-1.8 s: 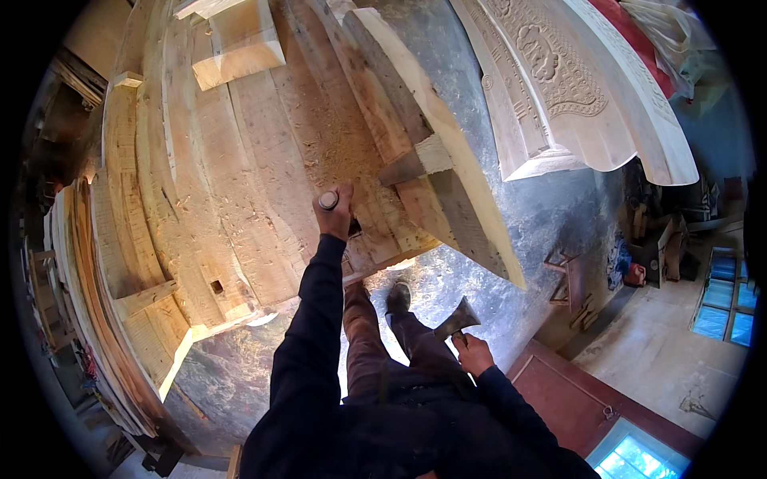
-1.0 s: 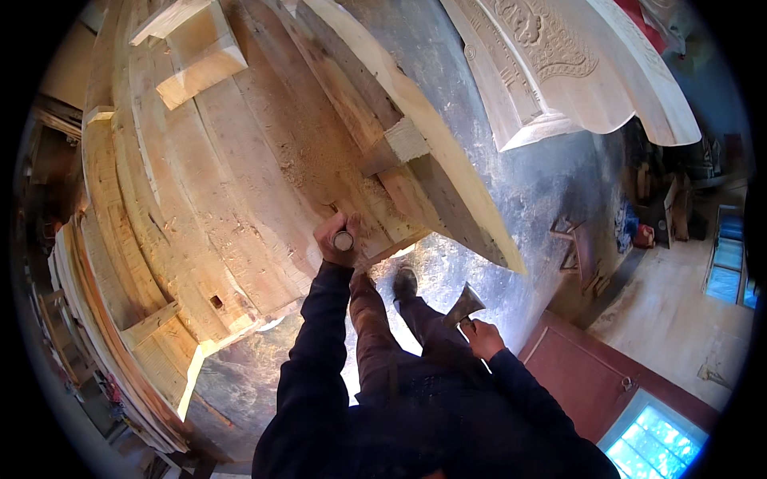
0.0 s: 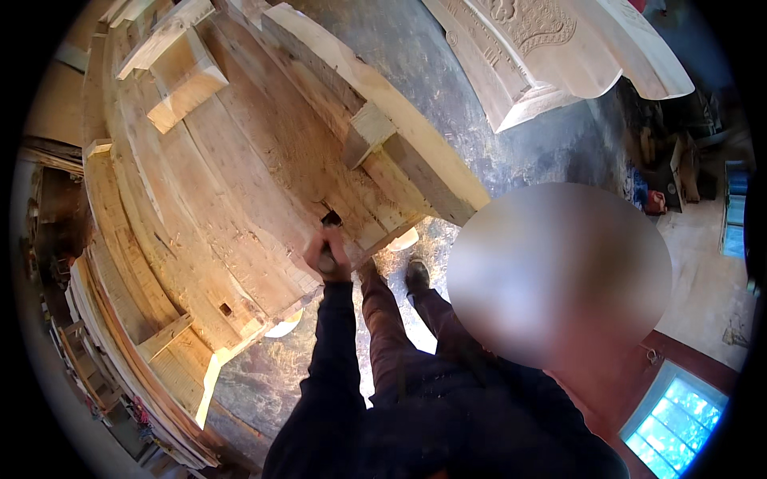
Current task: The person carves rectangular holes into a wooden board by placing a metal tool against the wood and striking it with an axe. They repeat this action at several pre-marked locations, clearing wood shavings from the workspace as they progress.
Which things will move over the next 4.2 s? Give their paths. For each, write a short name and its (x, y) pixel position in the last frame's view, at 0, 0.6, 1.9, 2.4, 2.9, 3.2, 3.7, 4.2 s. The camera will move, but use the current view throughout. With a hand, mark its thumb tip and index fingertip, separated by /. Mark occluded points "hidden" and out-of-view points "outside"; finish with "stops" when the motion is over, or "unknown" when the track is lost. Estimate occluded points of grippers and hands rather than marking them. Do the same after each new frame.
metal chisel with round-ended handle: (327, 251) (274, 239) (444, 319) (462, 337) (452, 423) (441, 416) (423, 359) (380, 340)
short-handled axe: (475, 298) (473, 304) (431, 277) (465, 297) (464, 406) (452, 393) (432, 332) (366, 301)
left hand: (334, 223)/(340, 237) (258, 202)/(266, 230) (474, 334)/(481, 329) (441, 349)/(458, 319) (381, 290)/(384, 254) (373, 265)/(367, 235) (297, 332)/(294, 325) (370, 360)/(379, 348)
right hand: (473, 319)/(480, 328) (470, 319)/(478, 326) (432, 304)/(425, 300) (452, 317)/(448, 315) (450, 404)/(445, 407) (438, 399)/(435, 402) (416, 343)/(415, 346) (360, 315)/(359, 316)

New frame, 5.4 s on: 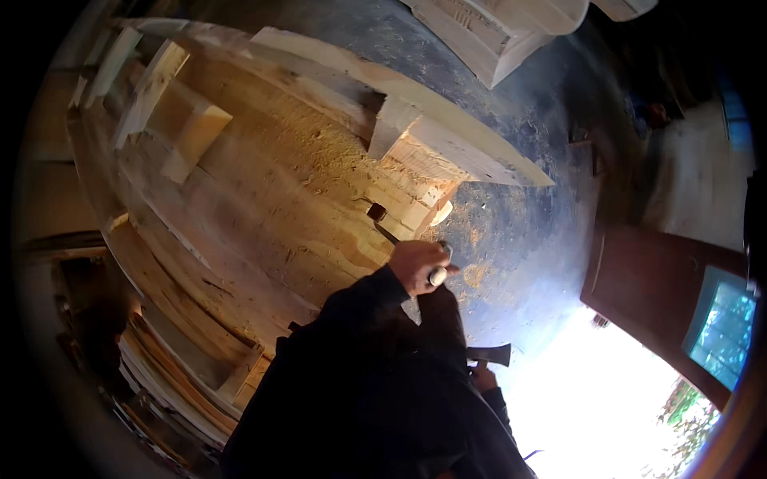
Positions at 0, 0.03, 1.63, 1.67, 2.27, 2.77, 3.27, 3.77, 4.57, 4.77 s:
metal chisel with round-ended handle: (410, 250) (411, 254) (411, 231) (411, 231) (401, 226) (403, 228) (409, 226) (405, 227) stops
short-handled axe: (484, 359) (484, 360) (472, 353) (472, 353) (517, 340) (495, 327) (497, 323) (473, 295) (464, 288) (480, 316)
left hand: (454, 268)/(434, 265) (456, 272)/(437, 266) (456, 262)/(450, 256) (455, 263)/(449, 256) (449, 246)/(440, 239) (453, 251)/(442, 245) (457, 244)/(438, 243) (452, 249)/(433, 247) (443, 248)/(429, 245) (435, 228)/(418, 233)
right hand: (469, 374)/(465, 369) (467, 375)/(463, 370) (460, 375)/(453, 369) (460, 375)/(453, 369) (495, 332)/(500, 329) (470, 321)/(473, 323) (480, 320)/(470, 314) (454, 293)/(451, 299) (442, 309)/(448, 308) (462, 310)/(454, 319)

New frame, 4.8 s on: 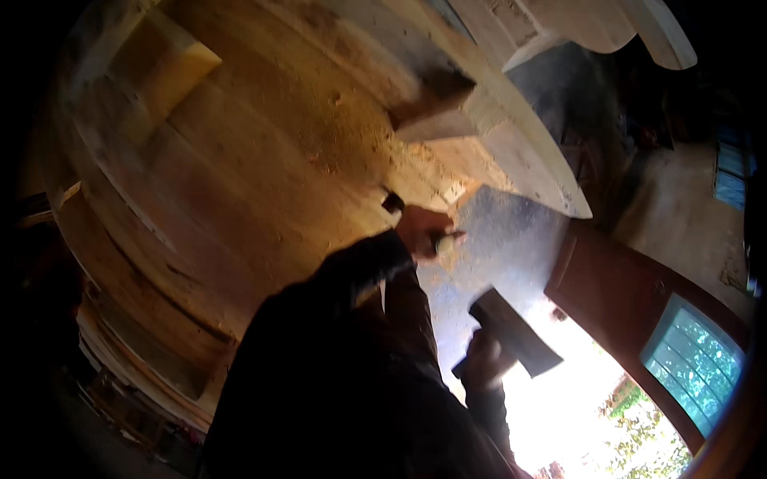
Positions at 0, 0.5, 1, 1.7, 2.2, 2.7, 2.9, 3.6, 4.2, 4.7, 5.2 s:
metal chisel with round-ended handle: (423, 226) (427, 240) (426, 232) (421, 228) (419, 223) (415, 219) (412, 217) (422, 224) (371, 202) (400, 204) (402, 212)
short-handled axe: (506, 335) (499, 347) (498, 343) (518, 338) (506, 323) (529, 332) (480, 274) (509, 311) (484, 284) (438, 333) (433, 343)
left hand: (461, 235)/(441, 238) (476, 267)/(457, 262) (478, 254)/(455, 251) (475, 256)/(443, 251) (471, 243)/(443, 244) (471, 234)/(439, 235) (467, 236)/(438, 239) (471, 240)/(442, 239) (382, 185)/(378, 190) (399, 176)/(394, 188) (416, 184)/(388, 205)
right hand: (491, 329)/(477, 335) (487, 345)/(481, 339) (482, 343)/(481, 334) (490, 329)/(484, 328) (487, 324)/(473, 333) (499, 326)/(491, 334) (468, 280)/(474, 266) (494, 301)/(480, 297) (468, 292)/(462, 305) (425, 339)/(431, 343) (421, 353)/(424, 356)

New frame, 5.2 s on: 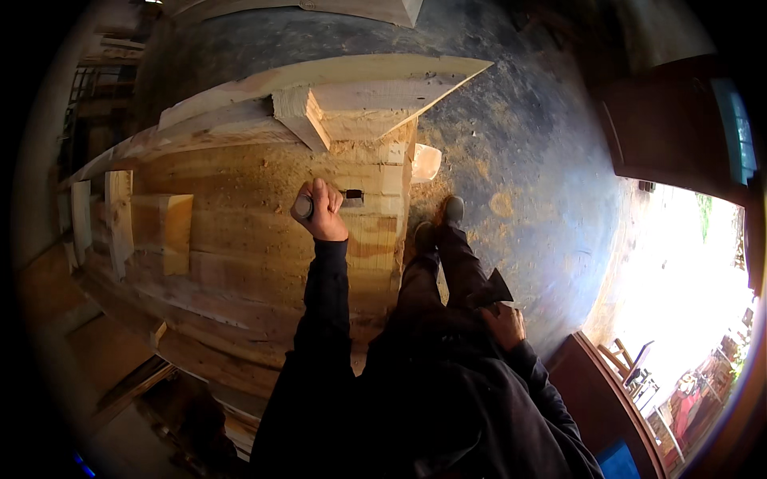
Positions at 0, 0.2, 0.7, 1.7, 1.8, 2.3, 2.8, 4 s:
metal chisel with round-ended handle: (328, 204) (329, 208) (331, 206) (362, 221) (372, 223) (388, 206) stops
short-handled axe: (493, 295) (486, 299) (491, 298) (485, 271) (482, 264) (540, 251) (528, 251) (501, 261)
left hand: (318, 179)/(317, 207) (323, 183)/(321, 210) (325, 183)/(327, 206) (384, 200)/(363, 223) (392, 201)/(373, 224) (433, 211)/(424, 195) (434, 210)/(426, 179) (435, 198)/(419, 210)
right hand: (482, 310)/(493, 311) (476, 315)/(488, 315) (481, 314)/(492, 316) (475, 289)/(487, 291) (473, 278)/(481, 280) (520, 250)/(518, 250) (505, 260)/(506, 251) (485, 267)/(480, 269)

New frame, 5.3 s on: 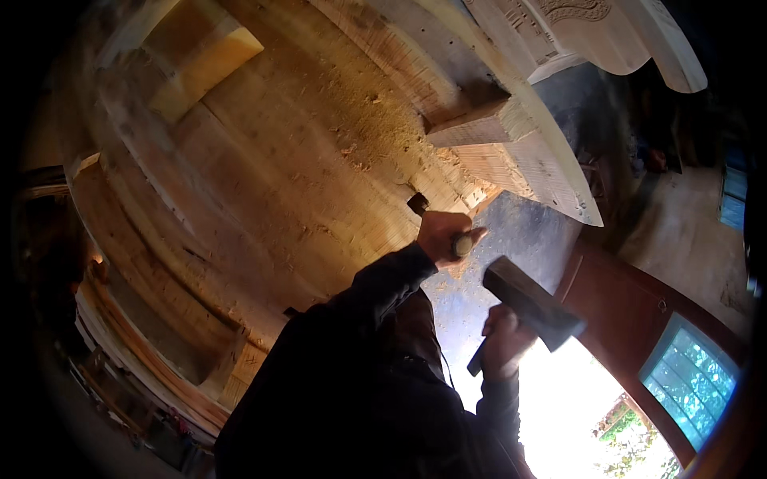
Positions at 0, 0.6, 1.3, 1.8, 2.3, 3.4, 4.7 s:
short-handled axe: (524, 310) (536, 324) (527, 342) (520, 318) (531, 333) (487, 295) (492, 290)
left hand: (487, 238)/(461, 246) (495, 246)/(469, 250) (494, 251)/(468, 253) (480, 236)/(456, 242) (491, 245)/(465, 247) (478, 247)/(454, 251) (468, 244)/(455, 243)
right hand: (505, 310)/(494, 311) (531, 319)/(504, 315) (506, 335)/(498, 328) (507, 307)/(493, 314) (522, 331)/(496, 322) (474, 297)/(473, 289) (481, 291)/(475, 300)

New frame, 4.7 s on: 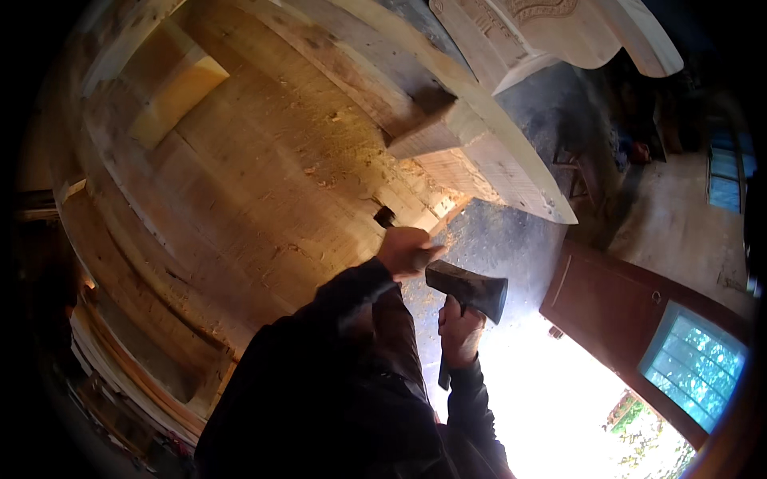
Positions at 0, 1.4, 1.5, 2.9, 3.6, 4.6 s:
metal chisel with round-ended handle: (405, 241) (408, 235) (408, 235) (421, 243) (377, 219) (392, 220)
short-handled axe: (464, 296) (510, 339) (505, 335) (457, 351) (426, 348) (423, 346)
left hand: (436, 250)/(422, 251) (452, 244)/(425, 247) (453, 244)/(425, 248) (460, 259)/(443, 260) (381, 188)/(370, 208) (394, 192)/(380, 215)
right hand: (451, 297)/(447, 307) (479, 325)/(470, 332) (472, 315)/(464, 325) (445, 359)/(449, 351) (411, 361)/(413, 355) (406, 365)/(410, 358)

